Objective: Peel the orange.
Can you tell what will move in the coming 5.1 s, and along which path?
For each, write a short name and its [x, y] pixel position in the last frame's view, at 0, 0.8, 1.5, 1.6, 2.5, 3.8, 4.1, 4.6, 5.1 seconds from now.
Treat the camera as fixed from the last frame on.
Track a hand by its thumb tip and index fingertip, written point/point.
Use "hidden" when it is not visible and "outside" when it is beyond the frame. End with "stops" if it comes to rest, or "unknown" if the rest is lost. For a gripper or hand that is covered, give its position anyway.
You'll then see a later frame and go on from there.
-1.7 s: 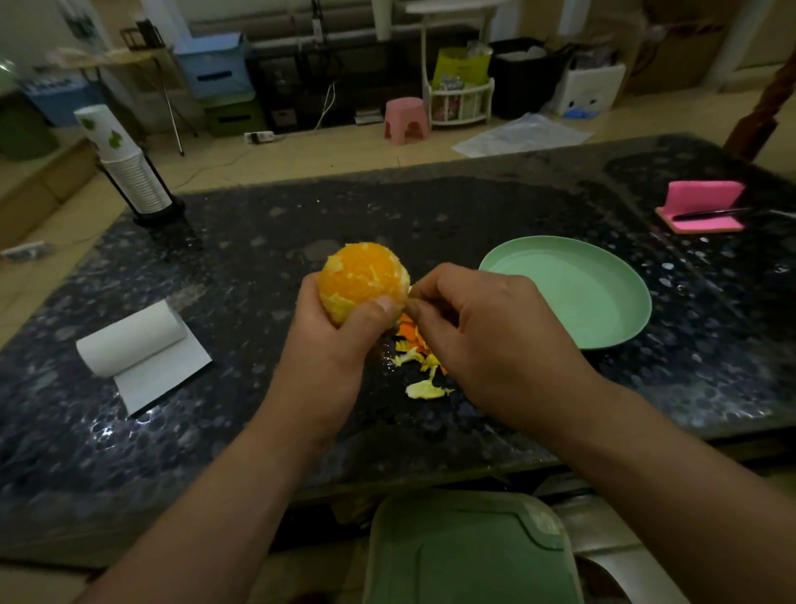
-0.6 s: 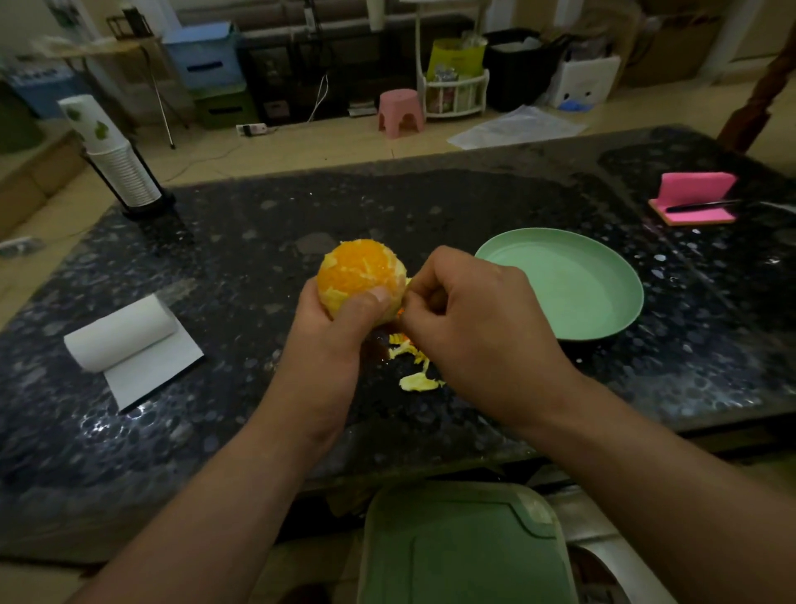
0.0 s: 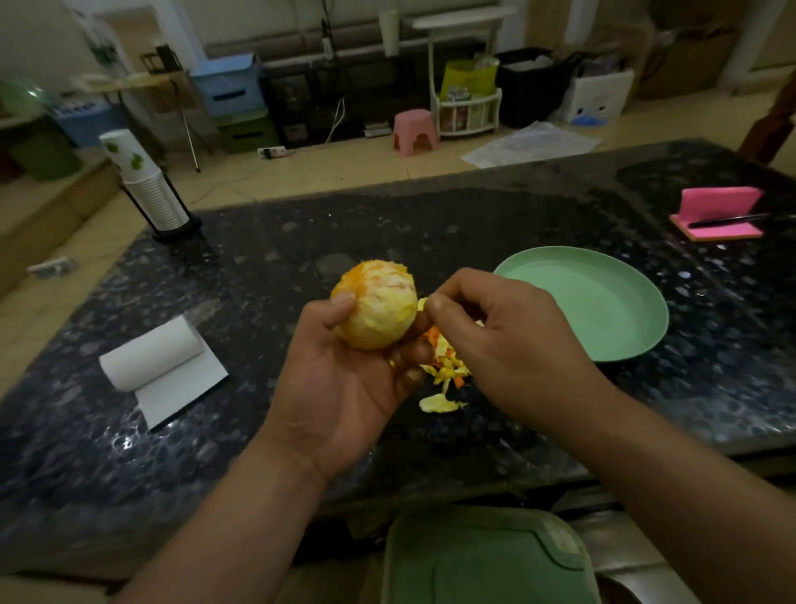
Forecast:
partly peeled orange: [374, 304] [385, 314] [388, 319] [389, 321] [386, 310] [389, 302] [382, 299] [384, 309] [382, 317]
left hand: [357, 298]/[420, 297] [393, 327]/[389, 304] [404, 337]/[385, 301] [406, 339]/[384, 300] [399, 322]/[400, 309] [417, 322]/[387, 293] [399, 304]/[401, 300] [416, 324]/[391, 291] [381, 306]/[416, 299]
right hand: [442, 304]/[434, 320] [433, 312]/[441, 323] [432, 322]/[438, 325] [433, 327]/[443, 334] [428, 327]/[435, 335] [431, 334]/[433, 356] [435, 321]/[426, 338] [434, 320]/[440, 333] [436, 314]/[446, 326]

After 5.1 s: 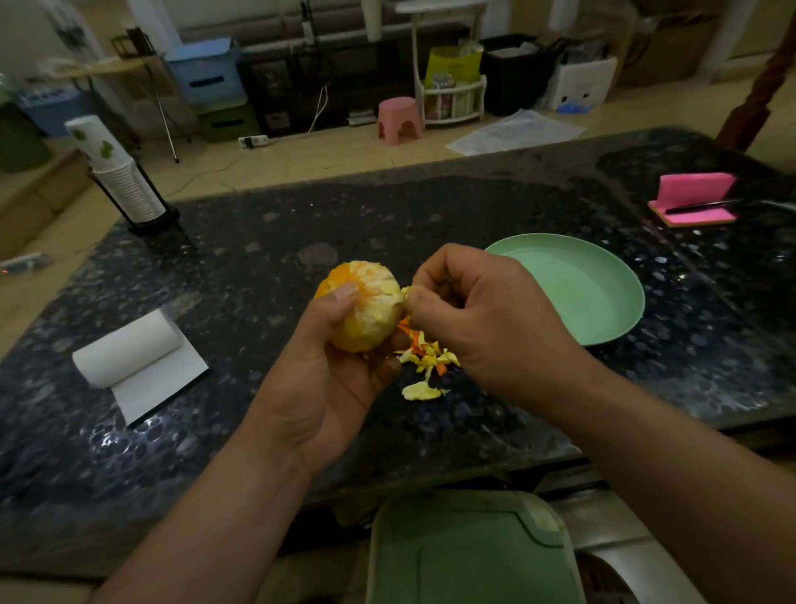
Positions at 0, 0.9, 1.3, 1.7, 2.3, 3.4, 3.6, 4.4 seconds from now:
partly peeled orange: [359, 305] [351, 313] [362, 321] [365, 322] [363, 318] [365, 309] [360, 309] [336, 306]
left hand: [358, 294]/[394, 287] [350, 297]/[380, 301] [375, 312]/[386, 308] [388, 313]/[389, 308] [378, 309]/[394, 311] [371, 306]/[393, 298] [362, 303]/[393, 296] [319, 297]/[383, 287]
right hand: [414, 302]/[423, 314] [420, 309]/[417, 305] [405, 317]/[406, 313] [411, 316]/[422, 322] [410, 314]/[414, 318] [414, 309]/[424, 315] [412, 304]/[419, 310] [428, 293]/[434, 301]

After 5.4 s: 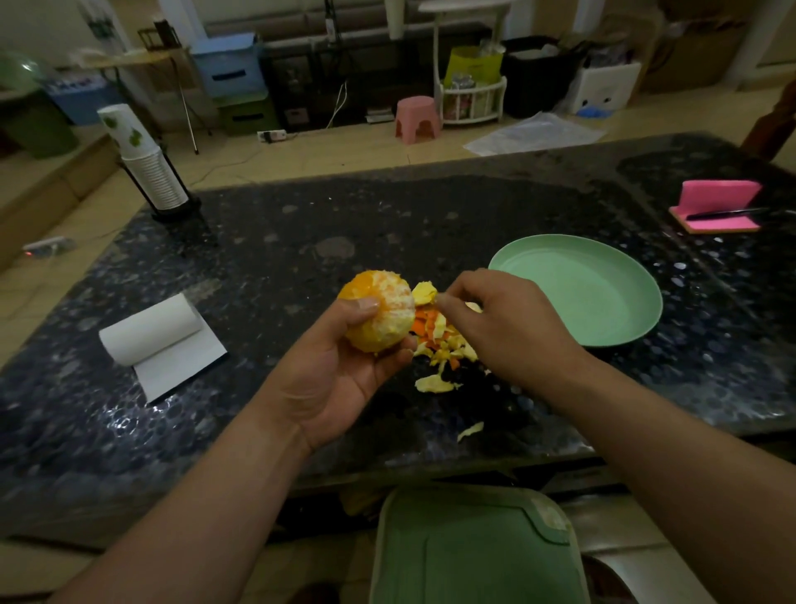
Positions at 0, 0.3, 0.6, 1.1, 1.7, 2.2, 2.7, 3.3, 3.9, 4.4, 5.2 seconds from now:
partly peeled orange: [376, 310] [377, 310] [380, 312] [387, 312] [385, 307] [385, 317] [384, 309] [388, 310] [386, 306] [388, 305] [393, 304]
left hand: [378, 309]/[399, 299] [382, 306]/[397, 299] [394, 306]/[397, 296] [403, 310]/[412, 301] [389, 308]/[410, 298] [402, 313]/[399, 304] [396, 309]/[401, 295] [402, 314]/[402, 293] [401, 314]/[399, 290] [399, 312]/[405, 294] [415, 317]/[403, 290]
right hand: [442, 296]/[442, 303] [414, 310]/[416, 302] [422, 313]/[418, 309] [430, 314]/[437, 316] [424, 305]/[425, 293] [427, 314]/[442, 323] [427, 306]/[434, 314] [434, 310]/[442, 322] [431, 307]/[437, 317] [445, 307]/[442, 314] [440, 314]/[447, 322]

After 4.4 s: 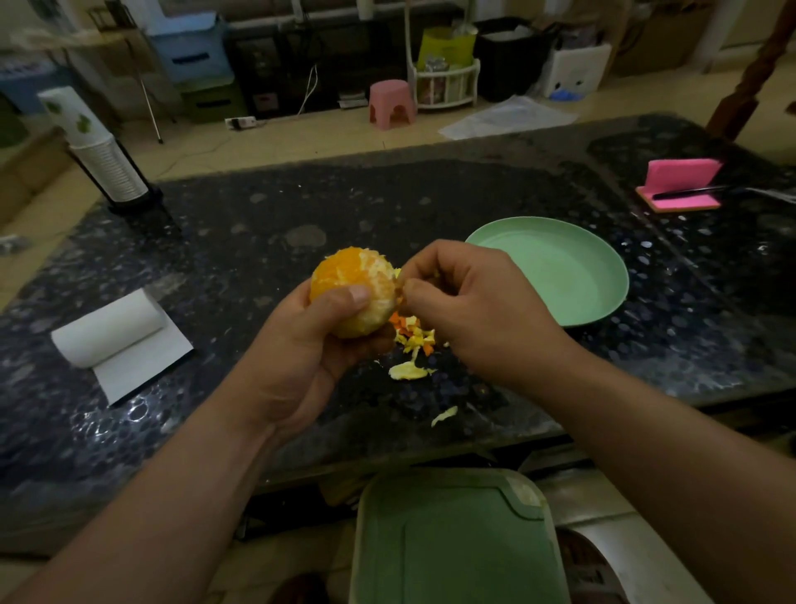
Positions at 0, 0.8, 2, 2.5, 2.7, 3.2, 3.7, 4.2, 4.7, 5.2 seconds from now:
left hand: [363, 297]/[372, 280] [378, 302]/[369, 276] [365, 299]/[379, 281] [373, 299]/[369, 274] [382, 302]/[374, 280] [353, 292]/[387, 278] [370, 299]/[370, 269] [370, 301]/[379, 277] [377, 307]/[366, 270] [377, 301]/[384, 269]
right hand: [410, 291]/[407, 299] [406, 299]/[413, 306] [414, 288]/[414, 300] [404, 288]/[409, 297] [408, 296]/[416, 305] [419, 282]/[424, 291] [404, 285]/[405, 293] [419, 286]/[424, 293] [406, 289]/[409, 299] [415, 294]/[428, 301]

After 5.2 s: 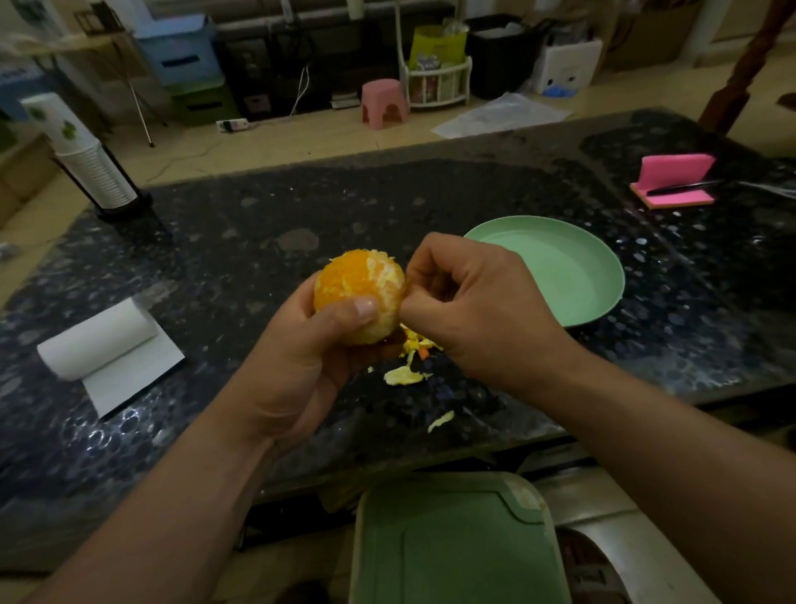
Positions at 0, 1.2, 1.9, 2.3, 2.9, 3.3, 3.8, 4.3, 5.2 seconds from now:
partly peeled orange: [359, 295] [362, 298] [358, 292] [351, 289] [355, 287] [357, 287] [337, 302] [332, 283] [342, 298]
left hand: [368, 309]/[376, 274] [369, 308]/[382, 281] [359, 292]/[395, 282] [359, 282]/[385, 276] [362, 277]/[383, 272] [361, 274]/[385, 271] [333, 279]/[360, 287] [322, 263]/[366, 260] [366, 293]/[341, 264]
right hand: [408, 300]/[421, 307] [415, 293]/[418, 303] [412, 289]/[416, 298] [410, 288]/[402, 286] [412, 291]/[406, 289] [415, 291]/[412, 297] [410, 335]/[407, 332] [372, 285]/[378, 278] [389, 292]/[400, 300]

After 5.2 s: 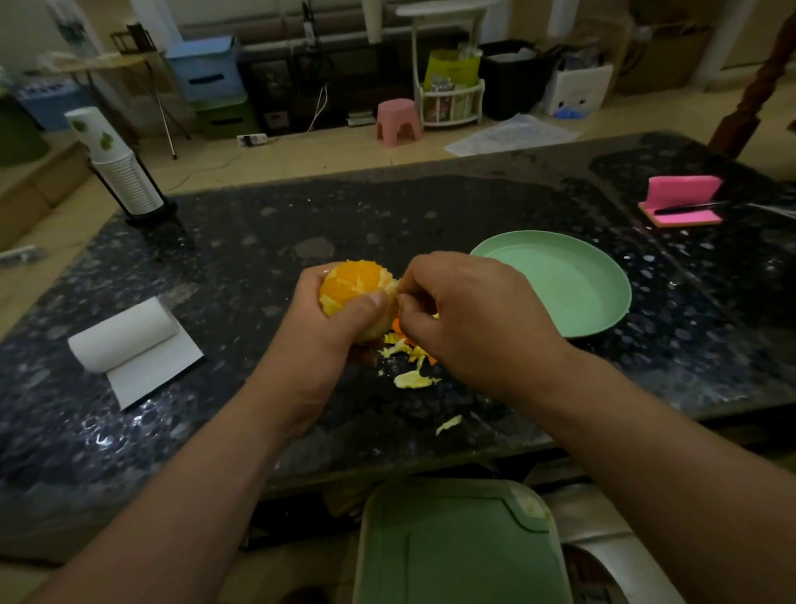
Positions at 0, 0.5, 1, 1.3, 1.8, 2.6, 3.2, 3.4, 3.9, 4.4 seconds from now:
left hand: [382, 295]/[358, 269] [370, 292]/[368, 285] [374, 296]/[368, 282] [373, 296]/[375, 291] [347, 284]/[381, 286] [382, 303]/[349, 254] [353, 290]/[355, 268] [363, 297]/[347, 255] [367, 299]/[356, 257] [343, 287]/[389, 269]
right hand: [403, 295]/[413, 303] [400, 299]/[402, 290] [404, 301]/[411, 304] [407, 298]/[412, 301] [426, 288]/[415, 291] [406, 293]/[407, 302] [400, 281]/[397, 283] [401, 283]/[400, 290] [409, 293]/[415, 300] [408, 283]/[413, 292]

